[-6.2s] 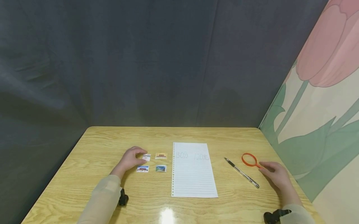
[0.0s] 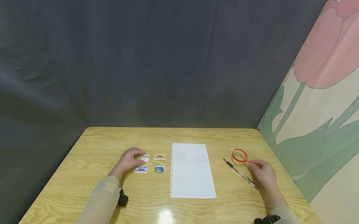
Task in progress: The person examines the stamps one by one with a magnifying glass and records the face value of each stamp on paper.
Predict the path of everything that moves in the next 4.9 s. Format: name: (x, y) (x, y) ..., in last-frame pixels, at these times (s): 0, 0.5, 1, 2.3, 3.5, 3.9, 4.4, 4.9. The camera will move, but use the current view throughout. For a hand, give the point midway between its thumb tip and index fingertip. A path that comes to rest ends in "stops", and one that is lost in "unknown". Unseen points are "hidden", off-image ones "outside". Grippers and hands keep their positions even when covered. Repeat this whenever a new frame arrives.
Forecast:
orange magnifying glass: (246, 161) (258, 165) (257, 166) stops
black and clear pen: (240, 173) (240, 173) (240, 173) (240, 173) (238, 171) (232, 173) (227, 166) (223, 158)
left hand: (149, 158) (149, 158) (149, 158) (149, 158) (149, 158) (149, 158) (149, 157) (161, 160)
right hand: (253, 163) (265, 168) (265, 168) (241, 164) (235, 163) (231, 161) (225, 158) (214, 156)

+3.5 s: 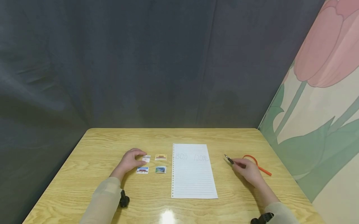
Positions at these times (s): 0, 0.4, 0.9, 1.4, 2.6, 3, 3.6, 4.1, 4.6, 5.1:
black and clear pen: (239, 170) (234, 173) (228, 166) (224, 158) (197, 157) (195, 158) (193, 159) (194, 159) (194, 159) (191, 160)
left hand: (150, 158) (150, 158) (150, 157) (162, 160) (179, 186) stops
right hand: (236, 163) (232, 161) (226, 158) (215, 156) (190, 161) (188, 162) (187, 162) stops

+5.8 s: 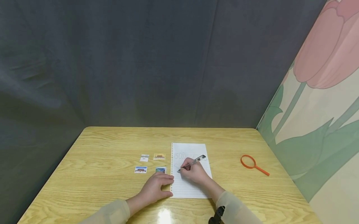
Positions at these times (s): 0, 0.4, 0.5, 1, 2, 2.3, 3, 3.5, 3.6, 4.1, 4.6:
black and clear pen: (191, 164) (189, 162) (190, 162) (191, 160) (195, 160) (194, 160) (197, 163) (195, 159) (195, 159) (196, 159) (200, 159)
right hand: (186, 169) (184, 167) (185, 166) (186, 164) (189, 164) (188, 164) (191, 168) (190, 163) (189, 163) (190, 164) (193, 164)

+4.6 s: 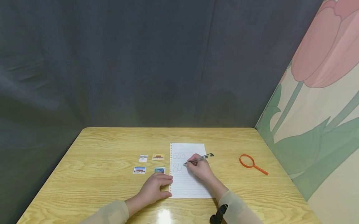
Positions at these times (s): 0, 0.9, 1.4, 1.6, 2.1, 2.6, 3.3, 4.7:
black and clear pen: (199, 159) (198, 159) (200, 160) (197, 161) (201, 162) (199, 162) (198, 164) (200, 171)

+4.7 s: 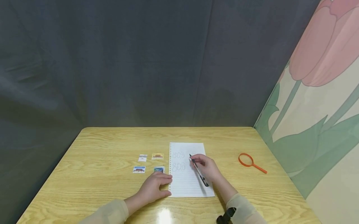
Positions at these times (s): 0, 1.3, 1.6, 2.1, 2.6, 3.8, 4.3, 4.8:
black and clear pen: (199, 170) (233, 171) stops
left hand: (175, 187) (176, 187) (176, 186) (171, 177) (161, 164) (160, 156) stops
right hand: (197, 161) (228, 159) (229, 160) (228, 161) (240, 155) (258, 163) (258, 165) (258, 167)

